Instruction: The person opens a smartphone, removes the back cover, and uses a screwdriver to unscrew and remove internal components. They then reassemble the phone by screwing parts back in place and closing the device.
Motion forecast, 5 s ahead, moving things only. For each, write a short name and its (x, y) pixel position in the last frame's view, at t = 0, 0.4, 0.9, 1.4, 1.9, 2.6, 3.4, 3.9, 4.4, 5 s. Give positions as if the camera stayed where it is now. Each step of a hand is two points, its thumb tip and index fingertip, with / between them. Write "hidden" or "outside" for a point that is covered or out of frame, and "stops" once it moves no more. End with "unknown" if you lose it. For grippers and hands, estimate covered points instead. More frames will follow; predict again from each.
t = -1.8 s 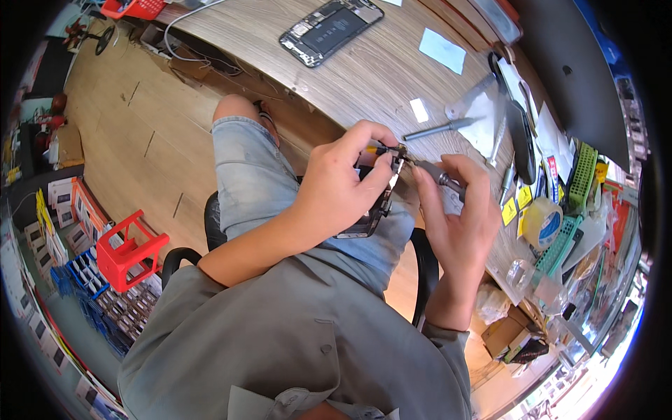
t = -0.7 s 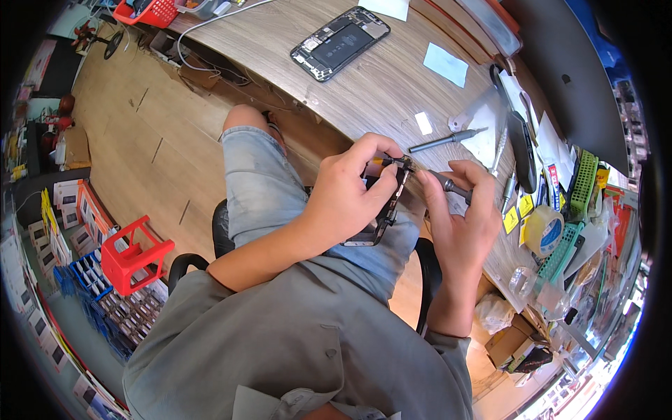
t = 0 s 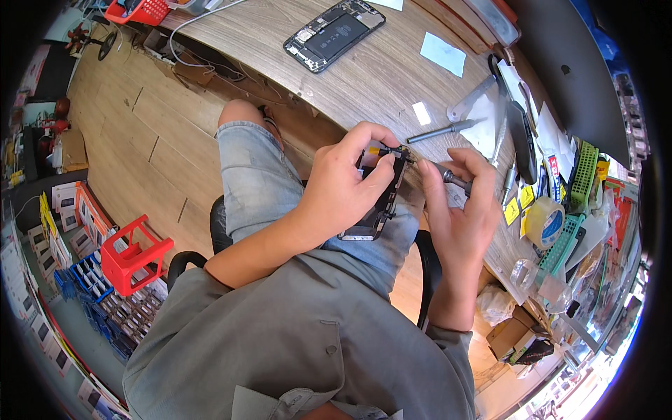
phone screen assembly: (378, 201) (378, 201) (372, 193) (296, 151) (255, 35) outside (332, 9) (325, 19) stops
gray precision screwdriver: (446, 174) (448, 175) (485, 172) (478, 170) (475, 163) (475, 163) (475, 163) hidden hidden hidden
left hand: (389, 159)/(390, 145) (388, 159)/(389, 145) (385, 157)/(385, 128) (283, 111)/(294, 80) (239, 14)/(248, 1) (283, 5)/outside (293, 30)/(294, 15) (291, 43)/(294, 27) (293, 45)/(295, 28) (297, 39)/(299, 24)
right hand: (421, 167)/(454, 153) (422, 166)/(457, 152) (468, 166)/(485, 155) (472, 158)/(484, 146) (391, 61)/(382, 2) (372, 51)/outside outside (400, 60)/(375, 27) stops

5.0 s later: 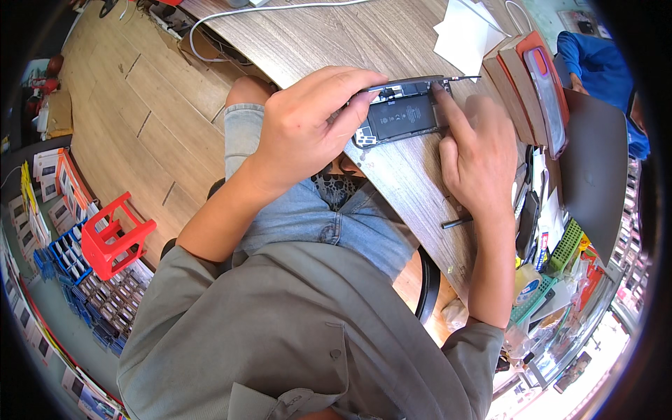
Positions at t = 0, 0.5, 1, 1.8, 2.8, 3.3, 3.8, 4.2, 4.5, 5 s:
phone screen assembly: (412, 81) (409, 79) (411, 75) (411, 76) (408, 79) (410, 69) (408, 67) (405, 62) (398, 55) (394, 46)
left hand: (369, 92)/(379, 76) (371, 95)/(378, 76) (367, 91)/(375, 74) (369, 94)/(374, 76) (368, 96)/(370, 75) (370, 86)/(371, 62) (368, 84)/(368, 59) (368, 77)/(369, 43) (367, 67)/(361, 26) (361, 52)/(355, 15)
right hand: (453, 135)/(440, 89) (454, 134)/(440, 87) (451, 133)/(440, 86) (451, 133)/(440, 85) (452, 141)/(442, 90) (424, 150)/(407, 96) (424, 149)/(411, 97) (423, 144)/(412, 97) (414, 112)/(423, 93) (399, 102)/(409, 87)

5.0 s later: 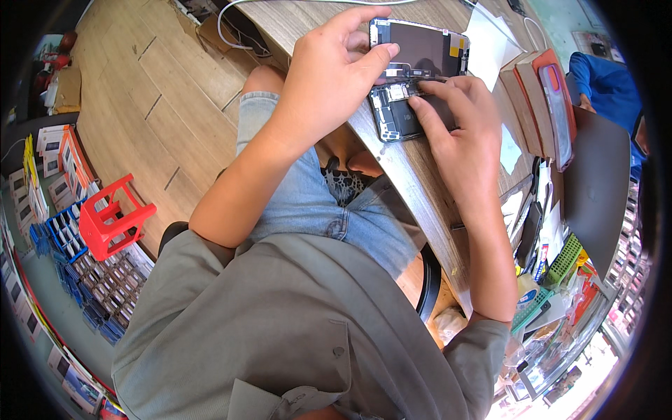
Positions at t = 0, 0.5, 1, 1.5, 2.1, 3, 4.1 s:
phone screen assembly: (420, 49) (419, 53) (418, 54) (425, 59) (430, 69) stops
left hand: (389, 51)/(385, 16) (394, 54)/(388, 27) (394, 56)/(387, 29) (396, 68)/(398, 36) (395, 76)/(406, 45) stops
right hand: (419, 103)/(430, 89) (409, 106)/(423, 91) (410, 95)/(430, 91) (412, 99)/(421, 92) (416, 129)/(424, 102) (408, 133)/(418, 97) (411, 135)/(423, 97)

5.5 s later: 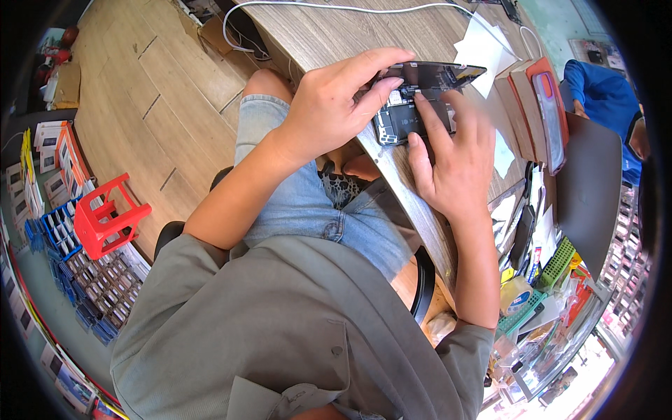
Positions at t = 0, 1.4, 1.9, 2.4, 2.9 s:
left hand: (398, 86)/(408, 55) (404, 97)/(417, 41) (403, 98)/(417, 43) unknown
right hand: (414, 137)/(423, 98) (412, 144)/(422, 102) (411, 142)/(423, 100) (408, 142)/(420, 101) (429, 144)/(437, 107)

